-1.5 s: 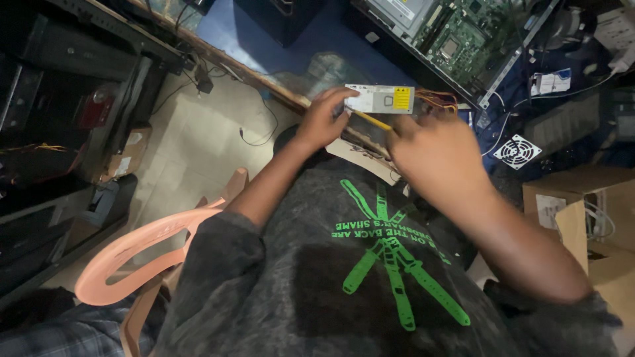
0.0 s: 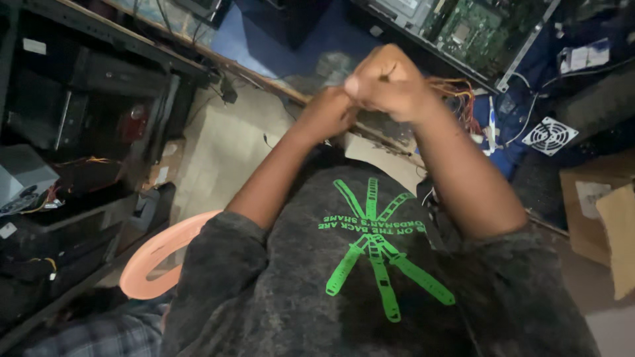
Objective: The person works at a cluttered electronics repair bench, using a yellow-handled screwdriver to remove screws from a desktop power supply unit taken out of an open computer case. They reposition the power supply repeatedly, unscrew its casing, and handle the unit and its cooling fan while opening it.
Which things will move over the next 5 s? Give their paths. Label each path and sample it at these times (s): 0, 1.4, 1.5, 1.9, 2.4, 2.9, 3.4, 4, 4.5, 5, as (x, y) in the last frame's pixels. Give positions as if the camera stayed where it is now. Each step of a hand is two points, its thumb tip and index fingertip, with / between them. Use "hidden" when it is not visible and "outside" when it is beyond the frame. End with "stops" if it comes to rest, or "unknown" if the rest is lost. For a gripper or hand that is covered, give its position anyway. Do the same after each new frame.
silver power supply unit with cables: hidden (393, 91) (398, 92) (379, 94) (374, 122) (372, 132) (375, 122) (392, 107) stops
yellow-handled screwdriver: (382, 78) hidden hidden (429, 140) (436, 221) (404, 214) (425, 212) (438, 150) (364, 110) (364, 99)
white square fan grille: (550, 136) (550, 136) (550, 136) (550, 136) (550, 136) (550, 136) (550, 136) (550, 136) (534, 143) (516, 137)
left hand: (355, 110)/(363, 103) (380, 94)/(386, 73) (379, 98)/(386, 78) (351, 123)/(347, 77) (340, 142)/(344, 111) (353, 143)/(356, 115) (344, 137)/(365, 107) (414, 154)/(416, 152) (359, 130)/(358, 134) (360, 124)/(358, 124)
right hand: (346, 84)/(379, 106) (388, 46)/(377, 91) (398, 65)/(371, 95) (502, 141)/(471, 167) (476, 200)/(460, 214) (423, 192)/(411, 209) (446, 191)/(434, 208) (524, 149)/(506, 147) (541, 137)/(549, 139) (519, 160)/(520, 163)

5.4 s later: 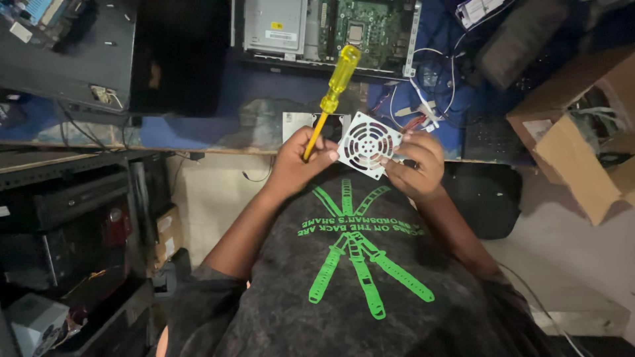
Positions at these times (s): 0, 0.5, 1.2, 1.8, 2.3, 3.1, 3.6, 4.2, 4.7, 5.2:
yellow-handled screwdriver: (323, 117) (312, 117) (272, 111) (275, 109) (277, 111) (276, 109) (274, 108) (276, 109) (277, 107) (298, 120)
white square fan grille: (369, 145) (355, 142) (339, 124) (337, 125) (337, 125) (342, 124) (337, 126) stops
left hand: (333, 156)/(320, 150) (319, 145)/(311, 144) (284, 134)/(281, 133) (286, 131)/(284, 130) (286, 134)/(288, 134) (284, 130)/(287, 131) (283, 128)/(285, 128) (284, 129)/(287, 129) (284, 127)/(287, 128) (296, 139)/(296, 136)
right hand: (379, 158)/(390, 162) (370, 144)/(376, 139) (349, 117)/(348, 113) (345, 117)/(349, 115) (349, 118)/(350, 113) (355, 117)/(354, 114) (349, 120)/(349, 117) (349, 120)/(354, 117) stops

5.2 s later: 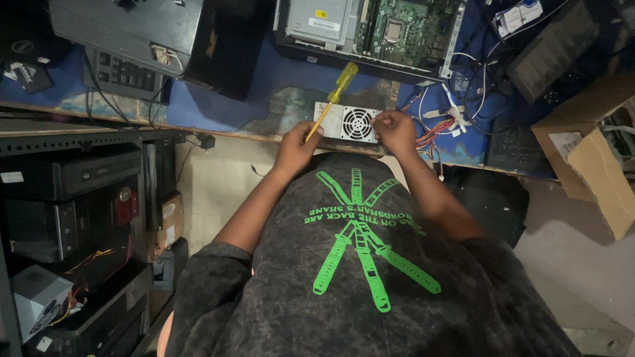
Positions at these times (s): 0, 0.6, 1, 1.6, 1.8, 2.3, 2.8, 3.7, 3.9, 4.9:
yellow-handled screwdriver: (323, 113) (353, 151) (377, 148) (383, 154) (383, 156) (373, 162) (375, 164) (426, 172) (425, 153) (406, 121)
left hand: (320, 133)/(319, 130) (336, 155)/(344, 148) (196, 30)/(183, 1) (169, 11)/(169, 10) (227, 55)/(230, 46) (309, 83)/(316, 76) (318, 86)/(327, 85) (337, 132)/(348, 133) (350, 124)/(364, 124) (349, 118)/(367, 116)
right hand: (373, 121)/(376, 120) (372, 163)/(377, 152) (404, 166)/(410, 166) (402, 188)/(398, 192) (398, 191)/(392, 196) (392, 197)/(386, 200) (396, 197)/(391, 200) (465, 200)/(477, 194) (452, 173)/(464, 163) (410, 130)/(420, 114)

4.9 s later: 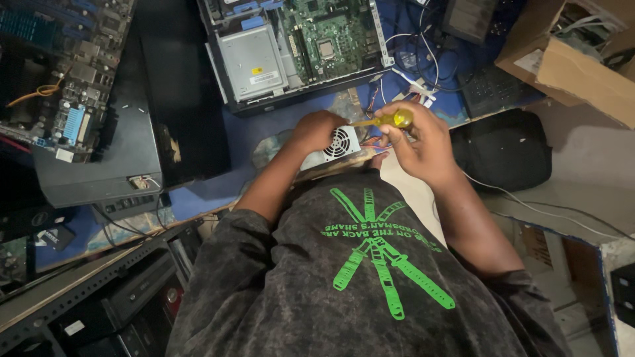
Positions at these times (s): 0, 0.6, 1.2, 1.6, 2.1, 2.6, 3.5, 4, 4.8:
yellow-handled screwdriver: (377, 121) (374, 121) (374, 103) (380, 108) (376, 113) (372, 105) (374, 95) (374, 101) hidden
white square fan grille: (338, 143) (338, 143) hidden hidden hidden hidden (357, 138) stops
left hand: (332, 136)/(347, 126) (333, 132)/(348, 116) (363, 122)/(370, 103) (372, 118)/(379, 101) (377, 124)/(379, 95) (383, 107)/(381, 88) (369, 97)/(363, 78) (351, 116)/(341, 88) (335, 159)/(320, 126)
right hand: (384, 127)/(386, 110) (364, 130)/(381, 113) (376, 133)/(367, 115) (363, 109)/(391, 106) (355, 117)/(385, 106) (368, 84)/(389, 83) (384, 95)/(367, 79) (357, 124)/(360, 130) (376, 72)/(379, 102)

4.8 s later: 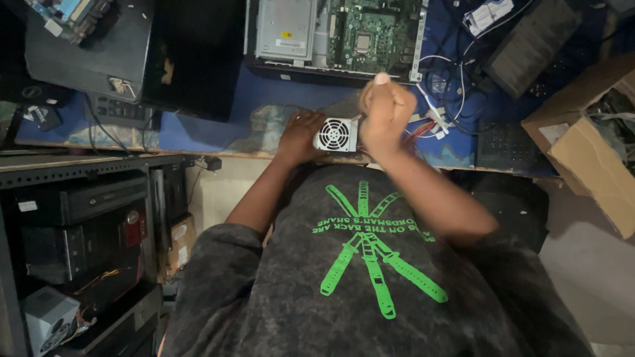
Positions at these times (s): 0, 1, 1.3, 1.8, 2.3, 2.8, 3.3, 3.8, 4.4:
yellow-handled screwdriver: hidden (433, 140) (458, 173) (468, 181) (472, 191) (453, 198) (448, 198) (431, 192) (361, 196)
small screw: hidden hidden hidden hidden hidden hidden (341, 145) (330, 136) hidden
left hand: (325, 155)/(324, 117) (299, 111)/(296, 85) (160, 31)/(144, 11) (152, 23)/(143, 17) (231, 78)/(232, 77) (329, 138)/(333, 131) (330, 143)/(334, 134) (323, 138)/(325, 134) (323, 151)/(328, 148)
right hand: (378, 81)/(372, 112) (505, 132)/(480, 155) (535, 175)/(502, 195) (539, 184)/(505, 205) (556, 213)/(517, 224) (584, 232)/(525, 240) (580, 245)/(519, 245) (551, 238)/(491, 236) (387, 240)/(393, 241)

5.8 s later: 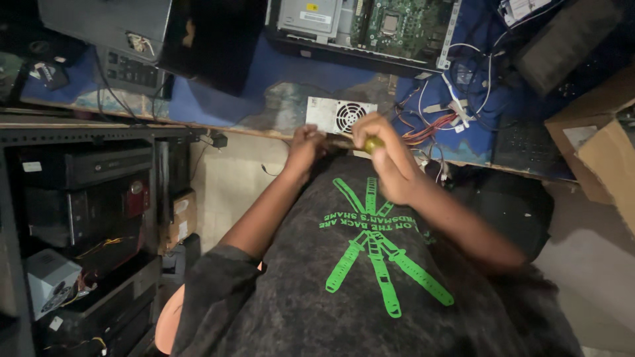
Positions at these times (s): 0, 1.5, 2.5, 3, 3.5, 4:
yellow-handled screwdriver: (363, 144) (357, 148) (349, 138) (343, 136) (333, 152) (323, 133)
left hand: (324, 131)/(321, 123) (344, 155)/(355, 141) (349, 154)/(355, 129) (344, 145)/(355, 127) (348, 152)/(352, 153) (338, 143)/(342, 131)
right hand: (377, 150)/(359, 145) (351, 148)/(384, 152) (348, 122)/(374, 143) (343, 146)/(359, 132) (310, 169)/(334, 173) (328, 138)/(341, 150)

